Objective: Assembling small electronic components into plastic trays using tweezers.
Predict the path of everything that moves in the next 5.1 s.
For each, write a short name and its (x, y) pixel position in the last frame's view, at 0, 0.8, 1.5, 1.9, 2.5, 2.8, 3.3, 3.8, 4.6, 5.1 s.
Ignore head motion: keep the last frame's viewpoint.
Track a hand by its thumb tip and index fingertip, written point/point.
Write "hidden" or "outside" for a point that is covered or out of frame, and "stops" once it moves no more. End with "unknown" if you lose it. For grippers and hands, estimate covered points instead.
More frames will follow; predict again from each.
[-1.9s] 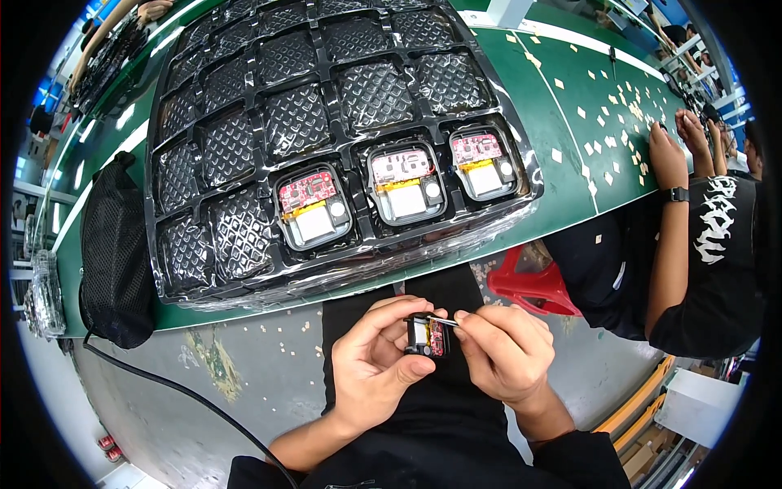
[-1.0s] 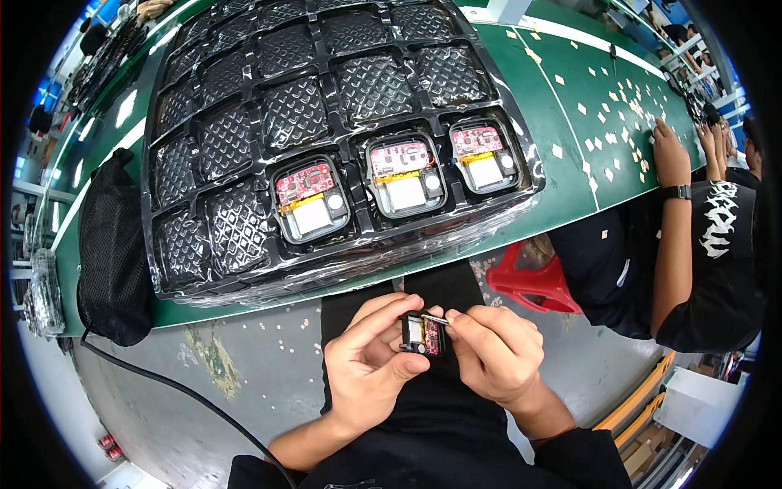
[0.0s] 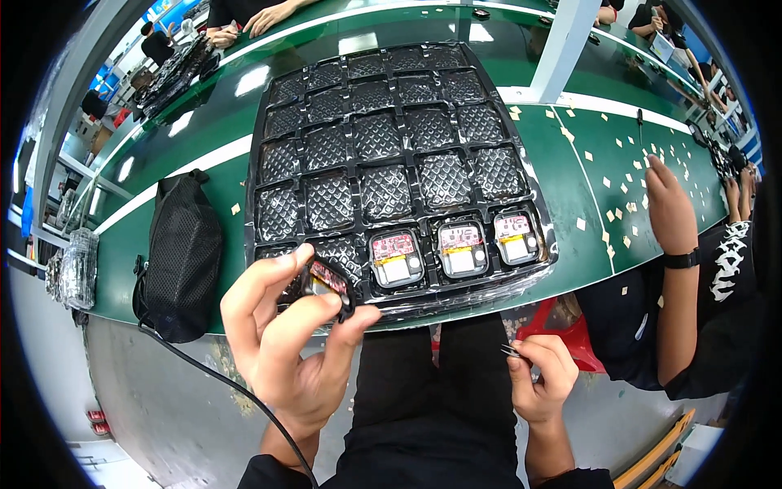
metal tweezers: (513, 352) (582, 253) (562, 382) (518, 380) (462, 368) (460, 363) (463, 366) (462, 367) (461, 366) (456, 378)
black watch case with red circuit board: (325, 287) (323, 262) (329, 269) stops
black watch case with red circuit board: hidden (576, 195) (519, 379) (497, 382) (432, 373) (438, 372) (441, 374) (440, 374) (441, 374) (433, 390)
left hand: (377, 311)/(325, 297) (359, 312)/(332, 268) (495, 404)/(515, 397) (473, 396)/(491, 385) (444, 410)/(433, 342) (451, 408)/(437, 342) (452, 410)/(442, 345) (452, 406)/(442, 345) (457, 401)/(442, 343) (450, 425)/(431, 361)
right hand: (506, 353)/(517, 343) (571, 244)/(584, 223) (525, 394)/(525, 380) (487, 403)/(472, 380) (468, 380)/(473, 356) (473, 371)/(474, 356) (470, 373)/(473, 360) (474, 371)/(476, 360) (476, 369)/(475, 359) (467, 378)/(470, 366)

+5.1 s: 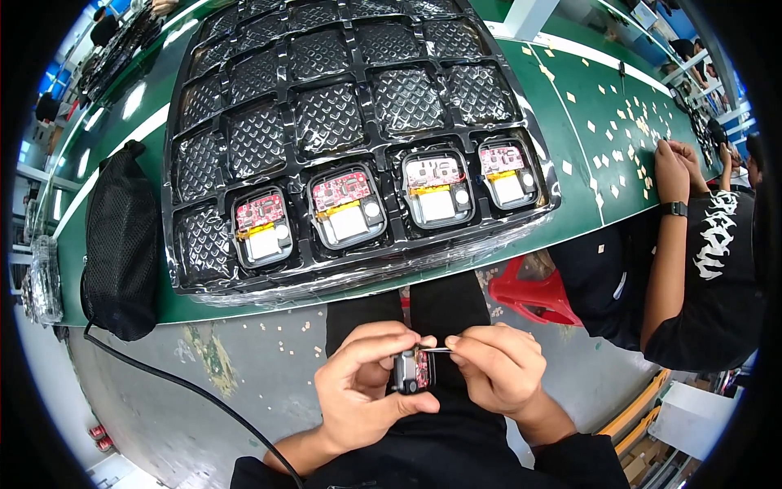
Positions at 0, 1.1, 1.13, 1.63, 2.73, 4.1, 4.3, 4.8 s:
metal tweezers: (437, 350) (490, 315) (503, 307) (550, 210) (591, 220) (439, 332) stops
black watch case with red circuit board: (413, 370) (223, 236) (225, 236) (204, 240) stops
black watch case with red circuit board: hidden hidden hidden hidden (581, 191) (418, 342) stops
left hand: (437, 408)/(408, 336) (332, 303)/(215, 235) (333, 303)/(218, 236) (154, 266)/(161, 225) (433, 392)/(444, 367) (412, 372)/(407, 308) (416, 375)/(407, 312) (424, 374)/(405, 315)
right hand: (450, 348)/(453, 336) (489, 318)/(498, 306) (500, 310)/(509, 296) (542, 210)/(542, 196) (559, 211)/(594, 171) (453, 340)/(458, 329) stops

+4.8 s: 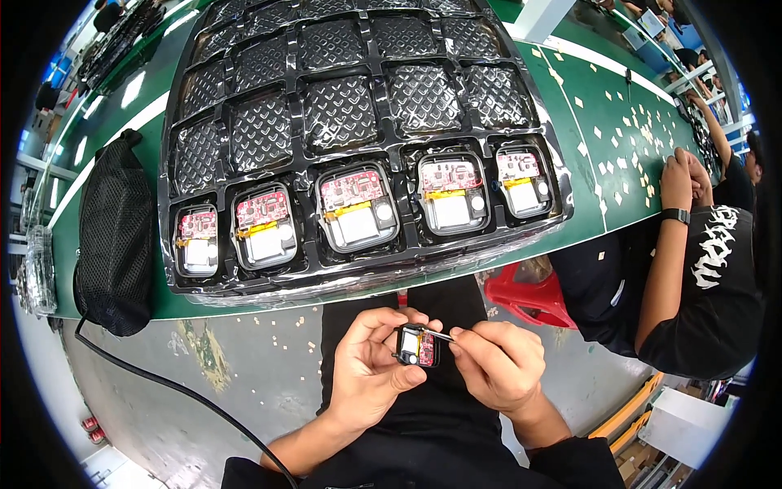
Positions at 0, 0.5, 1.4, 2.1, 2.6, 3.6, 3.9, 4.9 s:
metal tweezers: (440, 335) (438, 332) (439, 332) (437, 336) (437, 336) (517, 316) (511, 307) (541, 175)
black watch case with red circuit board: (418, 346) (419, 344) (421, 344) (417, 349) (419, 349) (339, 399) (175, 212) (190, 156)
left hand: (423, 379)/(404, 318) (431, 376)/(404, 317) (432, 375)/(408, 317) (431, 376)/(406, 320) (434, 372)/(406, 320) (377, 448)/(290, 385) (217, 225)/(151, 223) (143, 237)/(163, 214)
right hand: (453, 342)/(456, 333) (450, 340)/(455, 331) (451, 339)/(453, 329) (450, 343)/(453, 335) (451, 340)/(454, 334) (505, 319)/(516, 306) (504, 309)/(513, 296) (544, 187)/(544, 175)

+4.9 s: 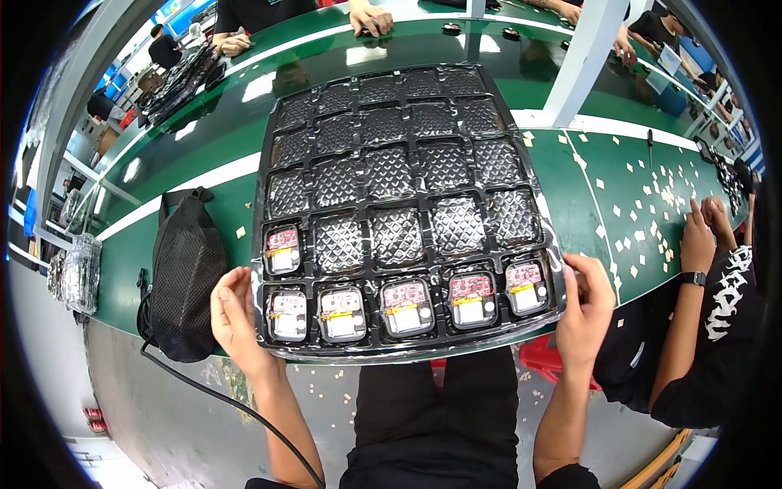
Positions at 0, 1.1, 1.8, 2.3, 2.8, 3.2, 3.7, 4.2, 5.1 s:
metal tweezers: (562, 260) (550, 260) (581, 266) (591, 219) (562, 311) (505, 413) (462, 396) stops
black watch case with red circuit board: hidden hidden (587, 223) (591, 228) (506, 413) (469, 423) (437, 400) (443, 398) (444, 398)
left hand: (218, 288)/(237, 270) (210, 298)/(234, 280) (304, 414)/(275, 371) (459, 467)/(459, 454) (500, 430)/(499, 416) (479, 430)/(465, 408) (440, 427)/(427, 367) (449, 431)/(436, 372) (452, 431)/(441, 370)
right hand: (564, 271)/(565, 260) (550, 265)/(555, 259) (573, 271)/(585, 259) (582, 225)/(609, 200) (510, 442)/(527, 389) (471, 450)/(488, 396) (474, 401)/(478, 392) stops

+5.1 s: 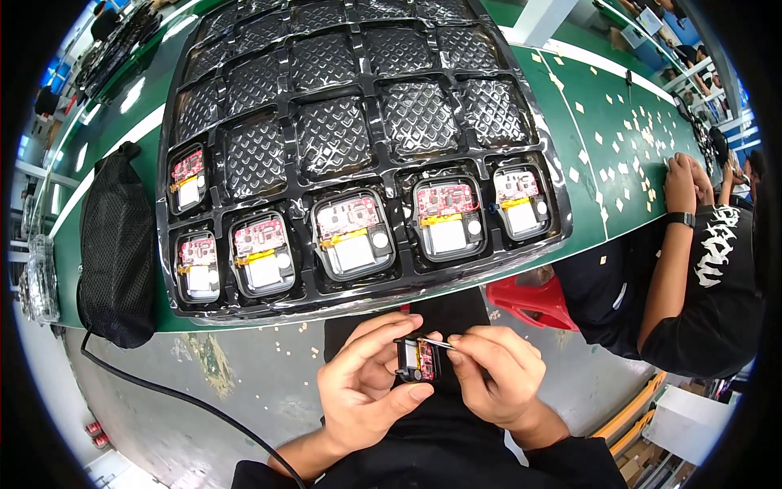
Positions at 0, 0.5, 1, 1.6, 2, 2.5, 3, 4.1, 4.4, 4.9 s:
metal tweezers: (439, 344) (441, 357) (515, 322) (578, 253) (555, 171) (546, 179) (539, 180) (536, 183) stops
black watch case with red circuit board: (418, 359) (409, 382) (220, 196) (250, 163) (246, 151) (246, 157) stops
left hand: (431, 395)/(408, 320) (426, 413)/(398, 346) (243, 226)/(209, 204) (294, 220)/(256, 150) (325, 265)/(267, 188) outside unknown
right hand: (450, 350)/(454, 339) (448, 356)/(456, 343) (502, 321)/(516, 311) (568, 259)/(577, 248) (556, 179)/(558, 171) (544, 183)/(551, 173) (538, 184)/(545, 174) (534, 190)/(543, 176) stops

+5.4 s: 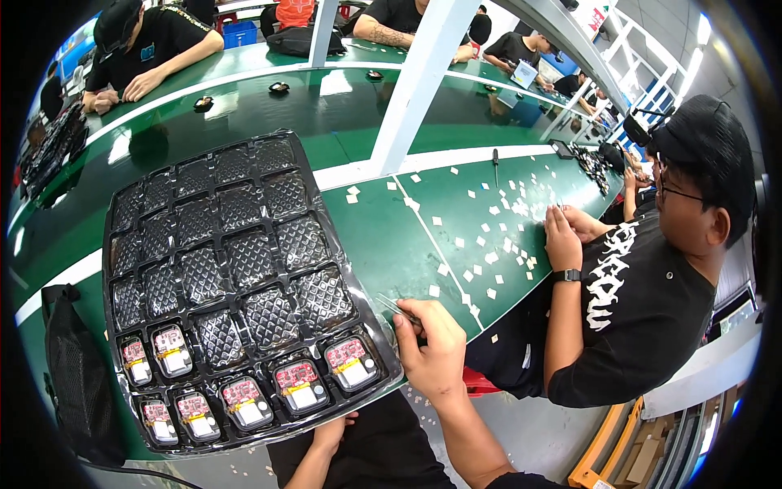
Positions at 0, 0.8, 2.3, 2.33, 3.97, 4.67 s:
metal tweezers: hidden hidden (464, 323) (467, 352) (356, 446) (356, 446)
black watch case with red circuit board: hidden hidden (452, 332) (451, 359) (339, 458) (344, 458)
left hand: (347, 408)/(352, 406) (351, 403)/(355, 400) (364, 433)/(368, 424) (365, 439)/(368, 427) (341, 478)/(326, 434) (350, 479)/(332, 435)

